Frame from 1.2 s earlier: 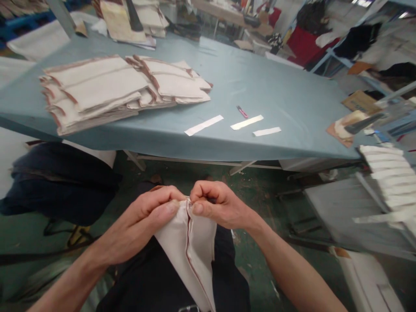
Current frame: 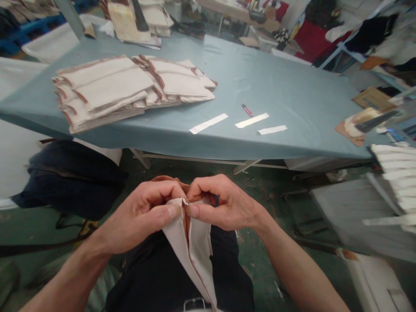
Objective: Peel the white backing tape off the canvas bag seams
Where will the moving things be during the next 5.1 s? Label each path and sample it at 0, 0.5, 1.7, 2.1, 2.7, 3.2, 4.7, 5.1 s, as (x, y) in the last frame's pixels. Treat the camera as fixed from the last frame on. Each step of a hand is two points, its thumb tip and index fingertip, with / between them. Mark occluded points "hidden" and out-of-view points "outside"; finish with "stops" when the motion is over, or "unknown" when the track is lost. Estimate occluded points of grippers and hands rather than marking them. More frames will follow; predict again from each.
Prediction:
cream canvas bag with brown lining: (190, 239) (186, 238) (183, 240) (184, 235) (184, 243) (182, 234) (178, 194) (174, 183)
left hand: (185, 209)/(175, 221) (182, 205)/(171, 217) (178, 200)/(170, 222) (171, 199)/(171, 217) (173, 208)/(162, 229) (172, 198)/(159, 207) (186, 183)/(181, 198) (180, 173)/(178, 190)
right hand: (181, 215)/(197, 212) (181, 211)/(194, 210) (180, 200)/(179, 203) (183, 193)/(186, 203) (184, 206)/(184, 212) (182, 186)/(182, 194) (182, 192)/(194, 200) (175, 185)/(186, 192)

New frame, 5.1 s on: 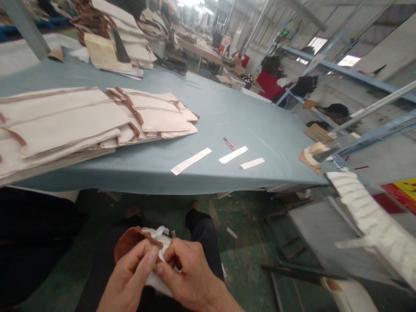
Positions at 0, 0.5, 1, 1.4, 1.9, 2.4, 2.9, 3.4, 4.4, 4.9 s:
cream canvas bag with brown lining: (151, 260) (154, 259) (150, 267) (153, 270) (199, 269) (181, 295) outside (163, 304) outside outside
white tape strip: (191, 161) (191, 161) (192, 160) (195, 160) (207, 233) (189, 267) (172, 293) (174, 295) (201, 261) outside
left hand: (159, 246)/(155, 268) (152, 238)/(153, 265) (151, 242)/(153, 265) (162, 236)/(160, 235) (201, 230)/(202, 210) (186, 273)/(188, 270) (181, 296)/outside (180, 287)/(174, 308) unknown
right hand: (151, 266)/(167, 270) (177, 184)/(180, 175) (176, 174)/(179, 172) (194, 159)/(192, 166) (231, 225)/(226, 228) (223, 238)/(218, 241) (212, 282)/(213, 260) outside/(169, 303) (199, 258)/(196, 265) outside

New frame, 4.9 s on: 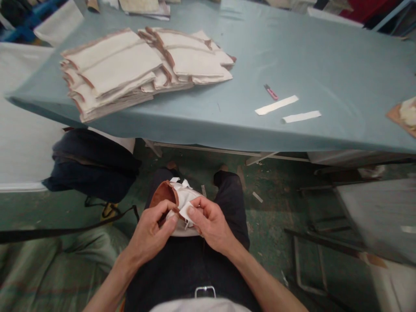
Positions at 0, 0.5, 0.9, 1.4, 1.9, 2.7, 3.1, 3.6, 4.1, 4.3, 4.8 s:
cream canvas bag with brown lining: (176, 210) (181, 214) (180, 211) (183, 208) (186, 208) (188, 230) (184, 223) (187, 227) (186, 230) (185, 228) (188, 233)
white tape strip: (188, 212) (190, 208) (189, 203) (191, 200) (196, 199) (206, 251) (206, 249) (198, 260) (195, 258) (195, 254) (201, 254)
left hand: (178, 214)/(178, 221) (182, 203)/(184, 215) (180, 199)/(189, 205) (178, 194)/(188, 203) (191, 193)/(189, 201) (180, 209)/(184, 221) (180, 212)/(183, 229) (183, 208)/(177, 225) (181, 206)/(181, 215) (177, 208)/(180, 214) (175, 206)/(179, 208)
right hand: (188, 207)/(190, 215) (188, 205)/(196, 212) (187, 201)/(196, 207) (190, 199)/(197, 204) (192, 197)/(198, 202) (175, 232)/(182, 203) (172, 234)/(167, 193) (172, 218)/(203, 214) (190, 206)/(196, 213) (195, 203)/(196, 211) (192, 208)/(193, 210)

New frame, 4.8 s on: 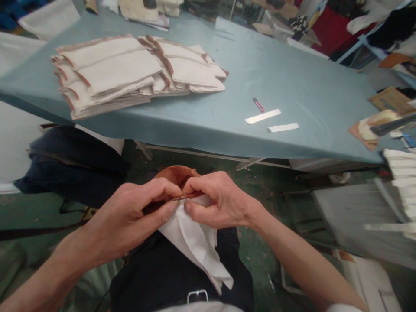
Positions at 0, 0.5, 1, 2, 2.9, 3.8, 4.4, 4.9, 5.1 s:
cream canvas bag with brown lining: (186, 229) (188, 228) (190, 233) (187, 236) (204, 234) stops
white tape strip: (198, 247) (200, 244) (202, 249) (197, 254) (211, 252) (209, 248) (207, 245) stops
left hand: (174, 203)/(177, 206) (168, 208)/(183, 206) (173, 216)/(189, 210) (170, 216)/(159, 227) (192, 198)/(176, 223) (199, 207)/(191, 219) (201, 210)/(188, 219) (201, 209)/(189, 216) (201, 206)/(189, 211)
right hand: (190, 205)/(190, 207) (185, 207)/(188, 210) (185, 211)/(190, 213) (187, 220)/(189, 223) (204, 212)/(204, 215) (207, 200)/(207, 207) stops

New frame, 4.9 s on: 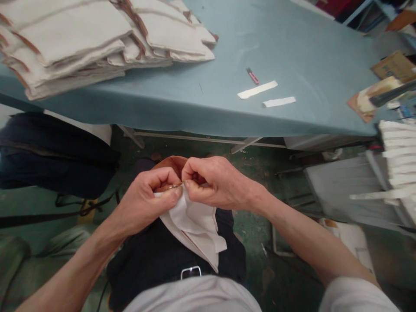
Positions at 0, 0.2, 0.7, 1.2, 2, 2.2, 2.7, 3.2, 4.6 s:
white tape strip: (192, 225) (193, 225) (192, 222) (190, 222) (191, 217) (191, 214) (189, 215) (188, 215) (187, 229)
left hand: (186, 190)/(173, 199) (185, 187)/(173, 193) (185, 187)/(177, 195) (174, 186)/(171, 206) (183, 185)/(177, 197) (184, 185)/(176, 198) (187, 184)/(171, 197) (185, 185)/(172, 198) (175, 191)/(157, 217)
right hand: (193, 185)/(191, 188) (192, 182)/(191, 186) (193, 178)/(187, 182) (192, 188)/(190, 198) (187, 178)/(192, 183) (191, 174)/(195, 183) (192, 170)/(191, 176) (192, 174)/(188, 181) (188, 202)/(190, 206)

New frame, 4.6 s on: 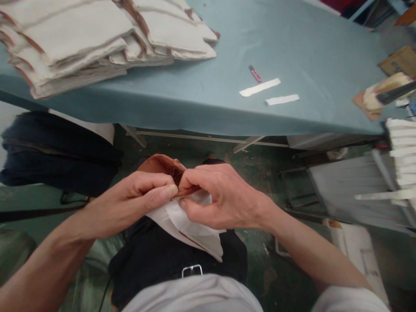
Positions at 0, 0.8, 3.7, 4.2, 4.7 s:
cream canvas bag with brown lining: (182, 212) (185, 217) (154, 223) (169, 212) (168, 201)
white tape strip: (187, 225) (192, 228) (198, 214) (199, 203) (167, 208)
left hand: (175, 187)/(157, 214) (175, 199)/(166, 217) unknown
right hand: (188, 199)/(190, 203) (177, 199)/(198, 206) (191, 156)/(192, 184) (187, 173)/(202, 177) (157, 208)/(171, 164)

